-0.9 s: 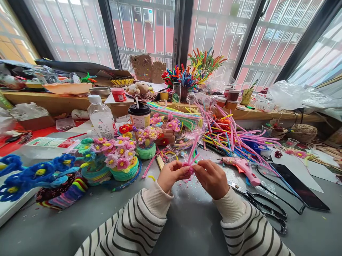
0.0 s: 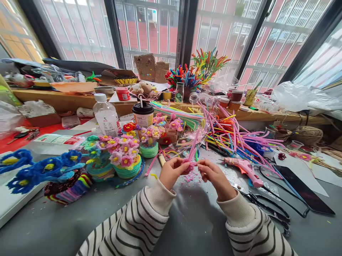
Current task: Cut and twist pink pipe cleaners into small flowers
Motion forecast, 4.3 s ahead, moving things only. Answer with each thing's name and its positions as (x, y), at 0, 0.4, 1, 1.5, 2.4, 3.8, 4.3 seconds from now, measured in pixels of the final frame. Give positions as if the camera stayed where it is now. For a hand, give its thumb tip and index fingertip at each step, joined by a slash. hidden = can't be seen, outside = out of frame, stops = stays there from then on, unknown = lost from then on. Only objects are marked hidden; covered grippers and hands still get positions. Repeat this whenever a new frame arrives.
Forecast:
pink pipe cleaner flower with long stems: (190, 163) (191, 166) (195, 168) (193, 164) (193, 165) (197, 168) (192, 164)
left hand: (193, 165)/(189, 165) (195, 166)/(190, 166) (192, 169)/(197, 170) (193, 166)/(191, 165) (194, 167)/(191, 165) (195, 170)/(191, 165) (192, 164)/(185, 161)
right hand: (198, 167)/(196, 166) (199, 171)/(194, 168) (196, 167)/(197, 173) (198, 164)/(196, 170) (197, 167)/(199, 171) (206, 159)/(202, 163) (201, 163)/(199, 163)

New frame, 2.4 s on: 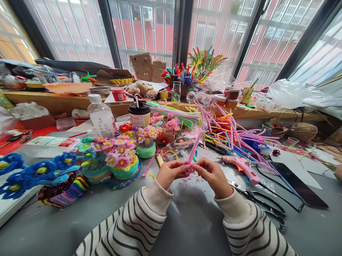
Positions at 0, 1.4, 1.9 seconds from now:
left hand: (191, 167)/(189, 165) (192, 169)/(188, 164) (189, 163)/(182, 160)
right hand: (194, 167)/(196, 170) (203, 158)/(199, 162) (198, 163)/(196, 163)

